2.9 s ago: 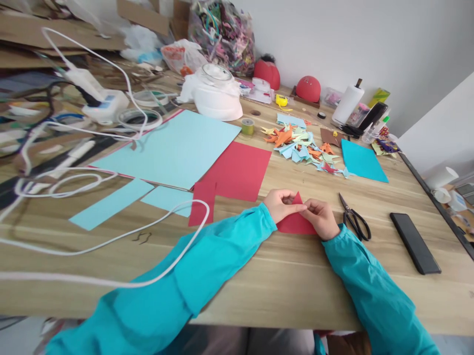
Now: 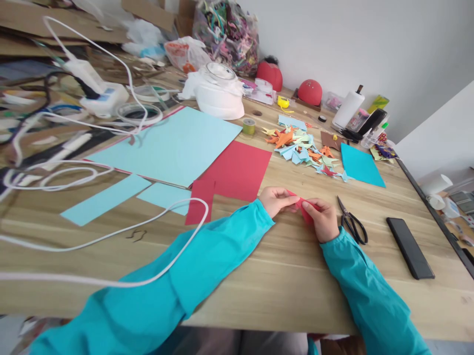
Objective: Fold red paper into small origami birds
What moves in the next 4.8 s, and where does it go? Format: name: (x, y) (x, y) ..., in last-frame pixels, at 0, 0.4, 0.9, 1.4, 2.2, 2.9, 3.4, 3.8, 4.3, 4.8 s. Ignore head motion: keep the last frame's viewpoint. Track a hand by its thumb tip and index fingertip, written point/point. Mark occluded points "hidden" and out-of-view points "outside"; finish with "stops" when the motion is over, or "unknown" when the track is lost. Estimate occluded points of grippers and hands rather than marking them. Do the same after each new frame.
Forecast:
small folded red paper: (302, 209) (304, 217) (303, 219) (303, 221) (312, 218) (314, 201) (314, 204) (307, 209) (310, 205) (314, 204)
left hand: (304, 199)/(297, 200) (306, 202)/(297, 204) (300, 192)/(298, 205) (300, 192)/(292, 206) (301, 210)/(304, 196) (303, 201)/(300, 202) (304, 209)/(303, 206) (304, 208)/(302, 209) (303, 199)/(302, 205) (303, 209)/(302, 207)
right hand: (302, 203)/(301, 203) (299, 207)/(298, 207) (298, 210)/(299, 212) (298, 209)/(298, 214) (305, 205)/(305, 215) (323, 199)/(308, 196) (303, 205)/(302, 207) (308, 199)/(302, 210) (301, 206)/(301, 211) (302, 206)/(301, 205)

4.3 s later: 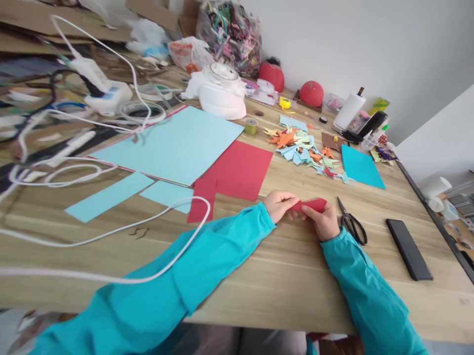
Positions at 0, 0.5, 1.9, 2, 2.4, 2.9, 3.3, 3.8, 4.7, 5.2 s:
small folded red paper: (311, 205) (314, 204) (314, 206) (313, 205) (313, 206) (314, 205) (311, 199) (308, 194) (310, 194) (310, 199)
left hand: (304, 199)/(303, 206) (304, 209)/(303, 207) (306, 211)/(307, 212) (303, 214)/(308, 210) (292, 220)/(311, 206) (310, 214)/(303, 212) (307, 208)/(300, 206) (307, 204)/(297, 202) (300, 204)/(300, 184) (295, 197)/(299, 196)
right hand: (302, 206)/(301, 211) (303, 206)/(302, 205) (306, 204)/(308, 209) (308, 203)/(310, 208) (311, 203)/(313, 204) (302, 206)/(305, 214) (302, 207)/(300, 208) (311, 198)/(310, 209) (314, 198)/(313, 199) (318, 202)/(312, 189)

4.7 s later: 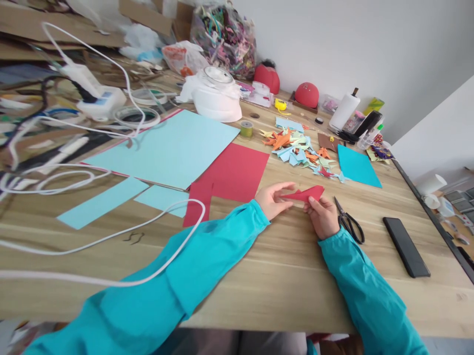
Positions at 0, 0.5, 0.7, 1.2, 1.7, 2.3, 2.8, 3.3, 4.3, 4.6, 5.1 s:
small folded red paper: (306, 194) (307, 199) (306, 200) (308, 204) (305, 202) (307, 198) (303, 198) (308, 203) stops
left hand: (297, 204)/(297, 184) (291, 198)/(296, 197) (291, 198)/(293, 200) (295, 193)/(290, 185) (298, 196)/(291, 192) (296, 202)/(296, 192) (298, 203)/(294, 195) (298, 203)/(292, 201) (290, 199)/(285, 208) stops
right hand: (310, 198)/(310, 200) (314, 203)/(308, 189) (303, 204)/(306, 193) (305, 204)/(308, 199) (316, 199)/(321, 184) (301, 203)/(299, 199) (302, 205)/(301, 200) (300, 205)/(308, 188) (299, 210)/(304, 194) (300, 210)/(304, 192) (300, 210)/(313, 188)

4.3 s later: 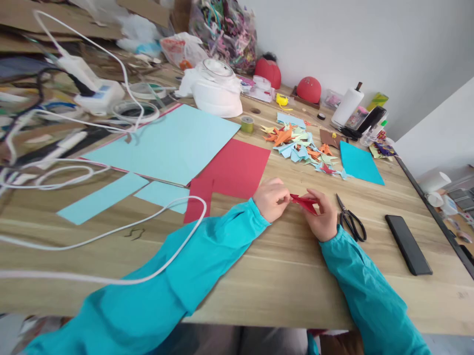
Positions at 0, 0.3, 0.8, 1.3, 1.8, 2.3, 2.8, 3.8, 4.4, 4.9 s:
left hand: (292, 196)/(286, 205) (293, 197)/(287, 206) (293, 196)/(286, 208) (295, 200)/(291, 211) (294, 198)/(296, 200) (300, 198)/(298, 200) (302, 198)/(299, 200) (303, 207)/(301, 197) (301, 200)/(296, 197) (301, 203)/(297, 200)
right hand: (301, 207)/(306, 191) (302, 207)/(306, 190) (302, 207)/(315, 185) (305, 206)/(304, 202) (305, 207)/(304, 202) (309, 200)/(309, 199) (305, 202)/(302, 201) (304, 201)/(299, 204) (321, 200)/(300, 198) (299, 206)/(298, 203)

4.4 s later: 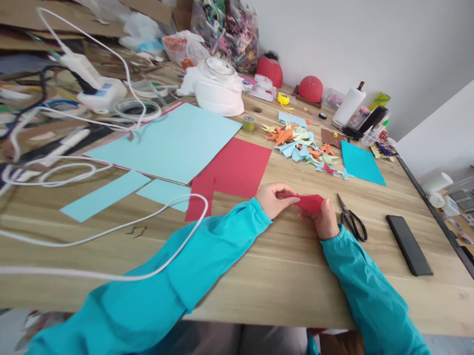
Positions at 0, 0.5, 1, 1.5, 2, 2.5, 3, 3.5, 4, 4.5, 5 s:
small folded red paper: (309, 203) (312, 203) (311, 204) (306, 208) (310, 205) (310, 203) (311, 202) (310, 201) (309, 204) (306, 192) (308, 196)
right hand: (322, 199)/(300, 198) (300, 205)/(298, 202) (299, 206)/(298, 204) (311, 197)/(301, 204) (298, 206)/(298, 210) (301, 205)/(299, 206) (303, 202)/(302, 202) (299, 206)/(297, 206) (297, 207)/(296, 209) (305, 199)/(302, 205) (312, 195)/(310, 193)

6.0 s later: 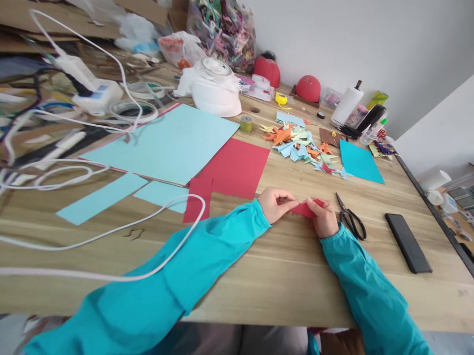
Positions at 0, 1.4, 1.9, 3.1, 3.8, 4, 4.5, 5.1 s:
small folded red paper: (306, 209) (309, 203) (310, 203) (301, 202) (296, 213) (295, 210) stops
left hand: (301, 204)/(297, 208) (304, 196)/(291, 202) (298, 199)/(294, 190) (290, 206)/(291, 207) (287, 207)/(288, 208) (287, 207)/(288, 207) (285, 205)/(286, 209) (290, 210)/(286, 212)
right hand: (306, 199)/(300, 207) (301, 201)/(300, 202) (302, 199)/(301, 202) (298, 204)/(296, 203) (293, 208)/(290, 210) (294, 207)/(293, 209) (294, 208)/(291, 208) (291, 209)/(293, 212)

